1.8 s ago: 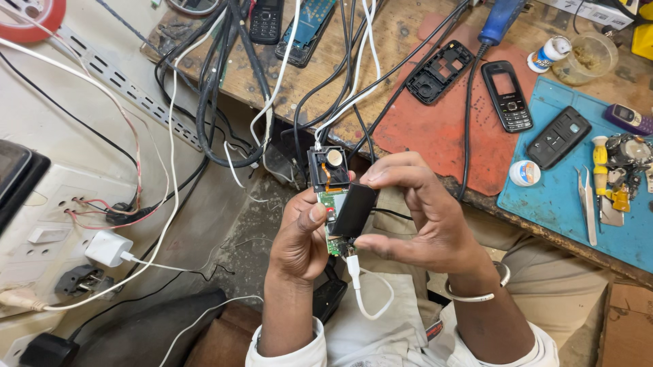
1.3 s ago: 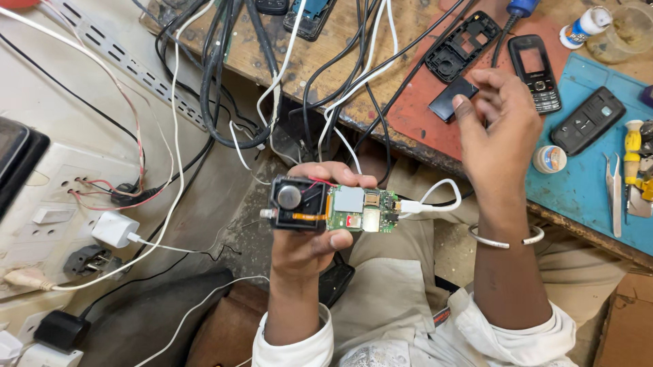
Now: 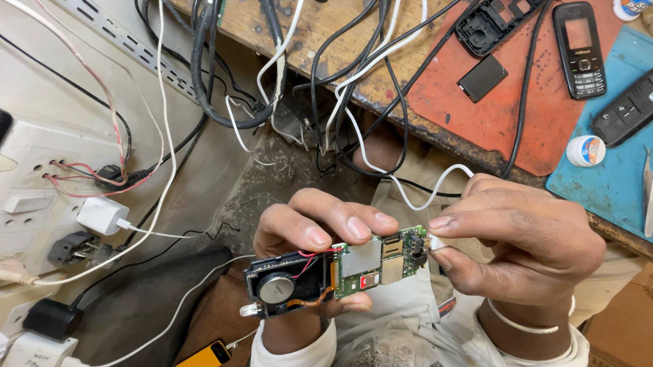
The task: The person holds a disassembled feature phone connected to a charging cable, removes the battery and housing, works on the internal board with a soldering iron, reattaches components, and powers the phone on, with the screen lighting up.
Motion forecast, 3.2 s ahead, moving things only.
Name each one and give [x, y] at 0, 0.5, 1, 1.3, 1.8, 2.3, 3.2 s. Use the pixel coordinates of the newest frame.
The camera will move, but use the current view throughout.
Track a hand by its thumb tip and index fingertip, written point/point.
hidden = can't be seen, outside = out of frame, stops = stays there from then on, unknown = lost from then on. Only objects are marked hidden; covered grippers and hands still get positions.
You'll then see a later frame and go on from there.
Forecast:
feature phone circuit board with speaker housing: [335, 273] [331, 266] [315, 261] [249, 243] [361, 152] [458, 80] [449, 79]
white charging cable: [416, 208] [414, 211] [407, 212] [391, 217] [373, 34] stops
metal tweezers: [648, 196] [648, 196] [648, 196] [648, 196] outside outside hidden
left hand: [369, 307]/[323, 239] [357, 304]/[316, 232] [338, 302]/[302, 229] [268, 280]/[233, 197] [358, 166]/[362, 128] [460, 100]/[448, 54] [446, 97]/[435, 56]
right hand: [433, 245]/[452, 215] [427, 259]/[446, 225] [408, 262]/[421, 232] [479, 288]/[449, 248] [623, 142]/[627, 142] [638, 198]/outside unknown

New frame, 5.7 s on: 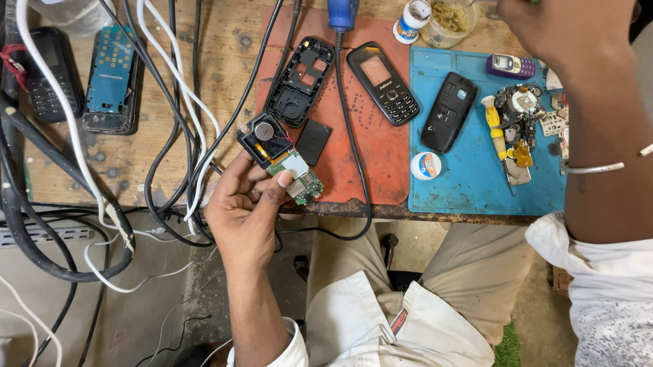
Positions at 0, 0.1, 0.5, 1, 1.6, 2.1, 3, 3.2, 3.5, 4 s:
feature phone circuit board with speaker housing: [283, 159] [282, 160] [280, 160] [278, 162] [289, 165] [296, 187] [314, 211] [324, 216] [333, 218] [341, 224]
metal tweezers: hidden hidden [475, 8] [484, 5] [441, 184] [406, 233] [419, 256] [421, 259] [428, 266] [427, 275]
left hand: [284, 176]/[261, 142] [284, 177]/[261, 142] [284, 178]/[259, 143] [283, 178]/[258, 144] [289, 186]/[263, 144] [298, 221]/[266, 173] [310, 247]/[283, 190] [318, 253]/[295, 188] [325, 251]/[304, 186] [330, 257]/[313, 188]

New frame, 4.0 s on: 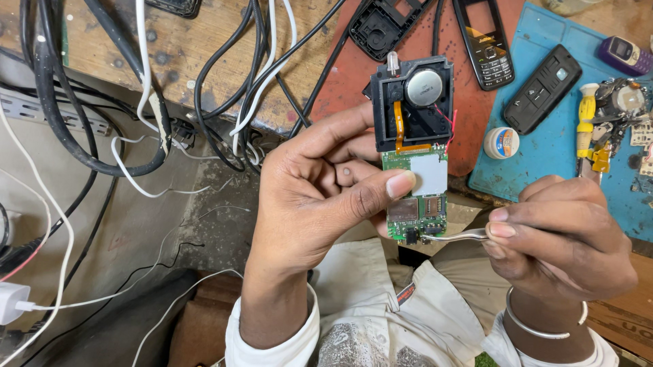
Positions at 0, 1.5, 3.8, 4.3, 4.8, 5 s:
feature phone circuit board with speaker housing: [414, 151] [436, 191] [314, 130] [305, 134] [270, 127] [290, 129]
metal tweezers: [477, 236] [479, 260] hidden hidden [598, 70] [598, 70]
left hand: [395, 182]/[388, 106] [414, 223]/[419, 144] [308, 159]/[291, 91] [296, 163]/[278, 95] [269, 159]/[237, 86] [288, 159]/[258, 84]
right hand: [480, 242]/[496, 225] [534, 287]/[497, 284] unknown

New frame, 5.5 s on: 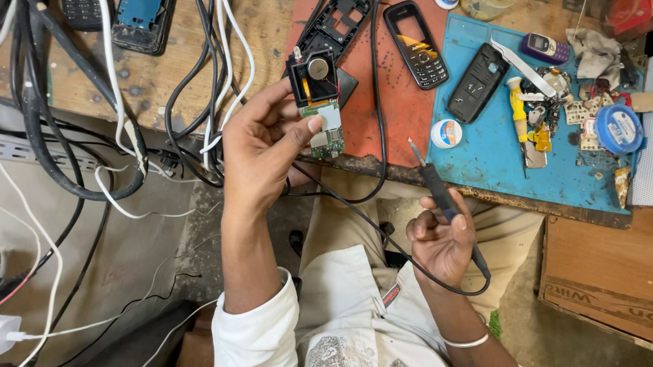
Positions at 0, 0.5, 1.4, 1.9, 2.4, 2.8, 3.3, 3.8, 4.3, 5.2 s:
feature phone circuit board with speaker housing: [319, 105] [321, 105] [326, 104] [337, 86] [333, 84] stops
grey soldering iron: [449, 207] [465, 246] [490, 258] [473, 167] [436, 166] [429, 166] [423, 163] [417, 164] stops
left hand: [317, 124]/[303, 79] [319, 122]/[305, 80] [323, 125]/[311, 82] [330, 106]/[326, 71] [323, 104]/[316, 68] [323, 105]/[317, 70] [316, 106]/[316, 68] [320, 104]/[314, 73] stops
right hand: [465, 223]/[455, 193] [440, 221]/[458, 205] [479, 232]/[474, 204] [391, 151]/[400, 138] [369, 147]/[376, 131] [362, 147]/[370, 133] [356, 145]/[366, 133] [351, 143]/[362, 132] stops

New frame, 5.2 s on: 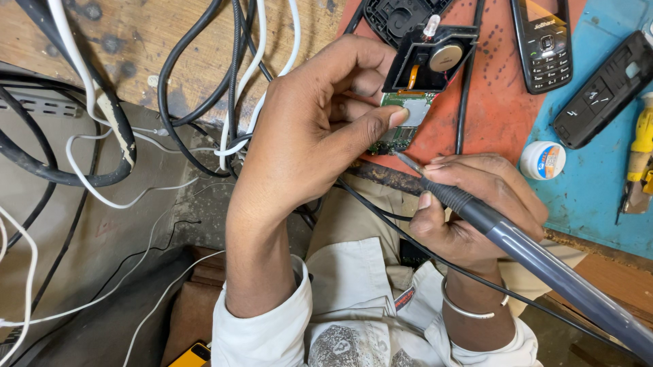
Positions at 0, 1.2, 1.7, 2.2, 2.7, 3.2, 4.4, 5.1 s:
grey soldering iron: [517, 243] [522, 239] [517, 237] [522, 240] [524, 236] [531, 238] [523, 240] [518, 251]
left hand: [385, 118]/[390, 76] [392, 113]/[392, 73] [390, 113]/[395, 66] [393, 115]/[399, 67] [392, 115]/[397, 64] [393, 116]/[397, 67] [395, 111]/[404, 57] [395, 111]/[402, 56]

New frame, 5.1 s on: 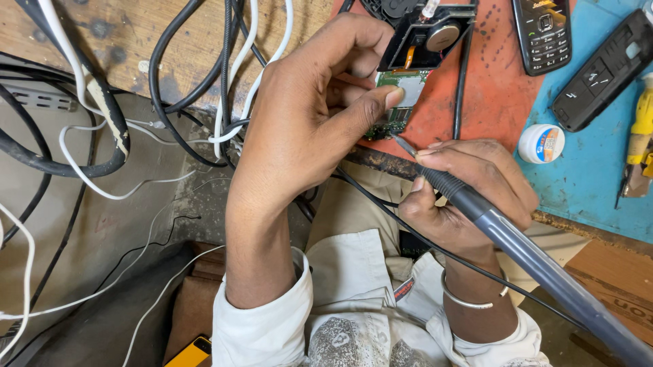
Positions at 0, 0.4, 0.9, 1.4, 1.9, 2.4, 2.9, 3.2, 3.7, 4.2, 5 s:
feature phone circuit board with speaker housing: [408, 71] [407, 72] [410, 73] [411, 73] [410, 74] [412, 75] [413, 76] [413, 76] [416, 76] [418, 77] [423, 77]
grey soldering iron: [508, 236] [511, 228] [511, 228] [512, 225] [516, 223] [508, 224] [514, 226] [516, 228] [519, 233] [520, 235] [524, 237]
left hand: [386, 98]/[391, 42] [383, 99]/[388, 44] [387, 97]/[392, 47] [389, 97]/[398, 42] [391, 98]/[396, 47] [387, 100]/[392, 50] [388, 101]/[390, 57] [388, 104]/[392, 56] [390, 103]/[397, 56] [391, 104]/[402, 52] [389, 106]/[405, 49]
right hand: [417, 168]/[433, 152] [424, 170]/[444, 152] [424, 172]/[444, 155] [423, 172]/[441, 153] [426, 173]/[447, 152] [421, 171]/[437, 153] [425, 173]/[445, 155] [429, 174]/[449, 157] [430, 177]/[451, 162] [431, 179]/[452, 162] [437, 179]/[457, 164]

